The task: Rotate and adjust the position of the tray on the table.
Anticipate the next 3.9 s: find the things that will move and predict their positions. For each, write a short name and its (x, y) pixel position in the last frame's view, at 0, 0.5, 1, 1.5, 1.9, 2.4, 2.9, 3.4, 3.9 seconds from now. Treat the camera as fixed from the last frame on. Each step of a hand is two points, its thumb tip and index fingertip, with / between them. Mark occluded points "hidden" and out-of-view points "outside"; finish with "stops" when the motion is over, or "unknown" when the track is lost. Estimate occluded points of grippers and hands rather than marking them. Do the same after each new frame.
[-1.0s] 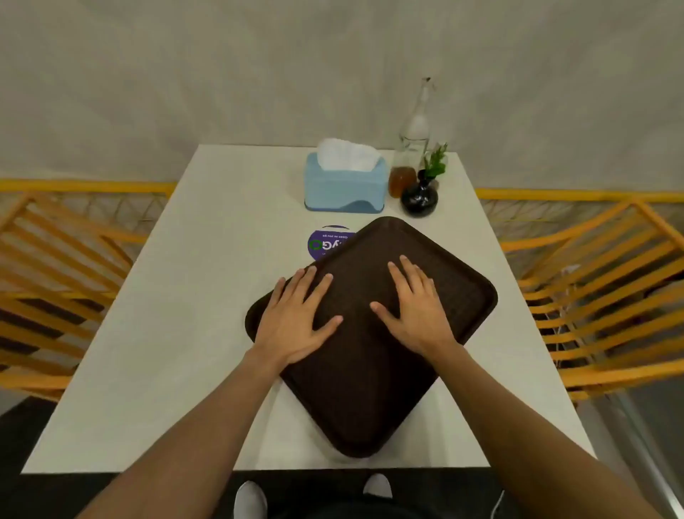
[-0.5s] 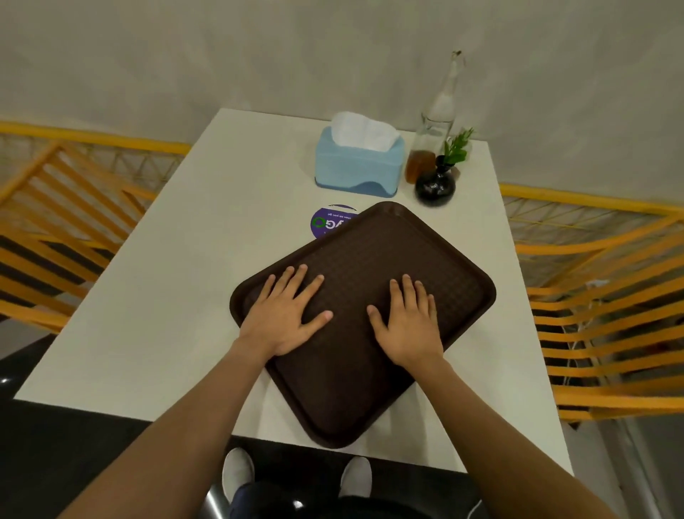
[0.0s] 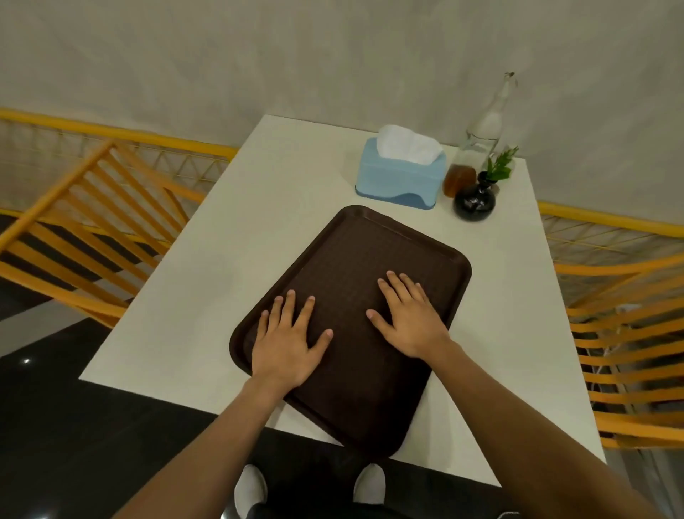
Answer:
dark brown plastic tray: (358, 316) (328, 302) (325, 300) (294, 277) (263, 263) (247, 272) (257, 276) (255, 266) (253, 267)
left hand: (330, 327)/(310, 293) (266, 294)/(266, 270) (242, 297)/(246, 273) (210, 283)/(209, 259) (181, 267)/(178, 246) (165, 272)/(168, 248) (176, 273)/(179, 250) (177, 266)/(180, 242) (174, 267)/(177, 241)
right hand: (370, 309)/(382, 278) (383, 295)/(383, 287) (397, 323)/(412, 303) (360, 282)/(372, 263) (326, 264)/(340, 249) (310, 286)/(331, 268) (313, 294)/(339, 274) (310, 283)/(336, 263) (309, 284)/(334, 263)

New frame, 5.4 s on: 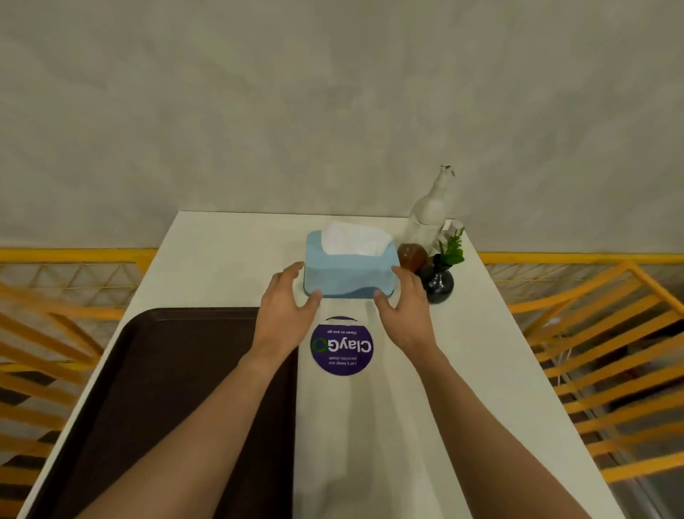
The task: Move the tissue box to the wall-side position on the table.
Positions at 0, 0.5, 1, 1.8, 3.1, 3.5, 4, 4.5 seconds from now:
light blue tissue box: (351, 264) (351, 263) (352, 263) (220, 242) (205, 227) (210, 218) (211, 213) (212, 213)
left hand: (320, 291)/(301, 263) (339, 275)/(298, 242) (341, 276)/(318, 249) (194, 257)/(173, 222) (185, 253)/(159, 214) (184, 242)/(165, 214) (184, 239)/(168, 216) (183, 237)/(165, 222)
right hand: (377, 291)/(392, 267) (374, 274)/(402, 252) (369, 283)/(391, 259) (236, 262)/(261, 229) (215, 241)/(239, 221) (226, 238)/(244, 222) (229, 232)/(247, 225) (232, 232)/(247, 226)

